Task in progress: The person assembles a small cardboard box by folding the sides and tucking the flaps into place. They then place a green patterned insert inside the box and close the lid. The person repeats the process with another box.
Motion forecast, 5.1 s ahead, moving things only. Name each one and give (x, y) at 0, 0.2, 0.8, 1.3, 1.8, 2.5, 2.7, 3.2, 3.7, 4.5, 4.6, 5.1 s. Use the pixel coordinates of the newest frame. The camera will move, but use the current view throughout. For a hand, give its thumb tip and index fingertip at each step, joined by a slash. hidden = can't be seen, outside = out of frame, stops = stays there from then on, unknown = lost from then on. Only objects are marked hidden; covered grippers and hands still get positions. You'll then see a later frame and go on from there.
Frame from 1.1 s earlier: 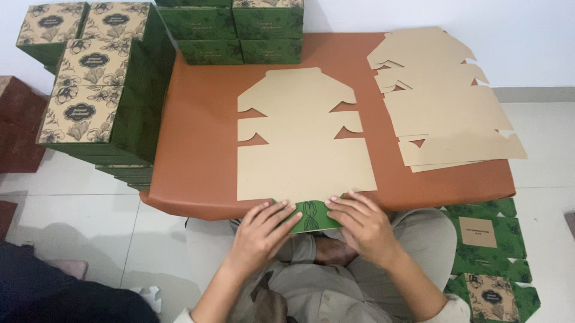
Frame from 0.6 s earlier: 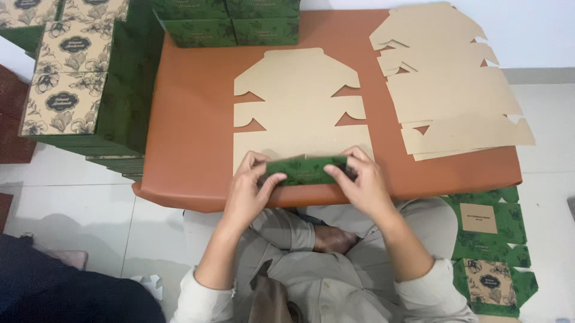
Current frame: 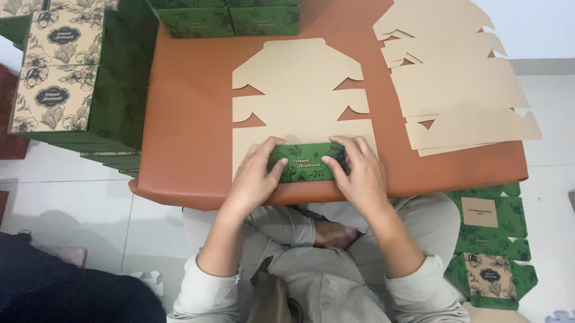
green and tan cardboard box blank: (300, 115) (300, 116) (300, 116) (300, 117) (302, 121) (298, 132) (292, 130) (286, 128) (288, 128) stops
left hand: (284, 162)/(288, 145) (285, 167)/(285, 145) (294, 178)/(291, 153) (323, 181)/(336, 160) (317, 197)/(317, 197) (190, 175)/(206, 165) (241, 184)/(259, 172) (294, 176)/(298, 163) (295, 174)/(298, 165) (284, 172)/(298, 172) (293, 170)/(300, 170) (318, 158)/(308, 158)
right hand: (325, 158)/(331, 140) (323, 159)/(331, 137) (328, 174)/(329, 149) (369, 172)/(389, 150) (351, 212)/(365, 153) (332, 172)/(320, 167) (334, 168)/(319, 157) (316, 151)/(319, 121) (337, 148)/(342, 120) (355, 181)/(342, 163) (359, 173)/(346, 162) (350, 144)/(359, 143)

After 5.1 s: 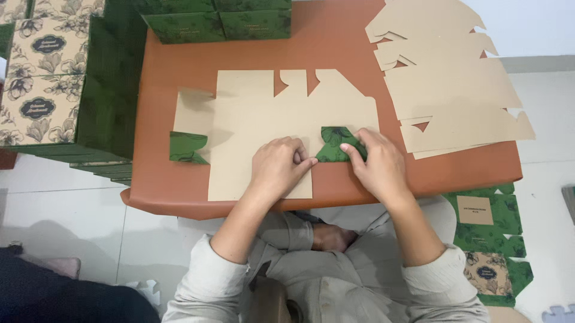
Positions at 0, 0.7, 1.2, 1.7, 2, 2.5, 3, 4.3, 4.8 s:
green and tan cardboard box blank: (283, 129) (282, 129) (282, 130) (275, 138) (272, 138) (285, 139) (284, 132) (284, 134) (256, 167)
left hand: (313, 163)/(303, 163) (312, 163)/(301, 159) (310, 161)/(301, 159) (257, 224)/(251, 168) (240, 215)/(238, 175) (276, 201)/(275, 191) (237, 177)/(228, 178) (235, 195)/(204, 155) (195, 292)/(125, 218)
right hand: (346, 149)/(354, 148) (326, 161)/(352, 137) (375, 156)/(372, 146) (375, 155)/(343, 163) (334, 189)/(332, 192) (283, 197)/(273, 178) (281, 169)/(278, 156) (283, 175)/(281, 127) (295, 182)/(281, 190)

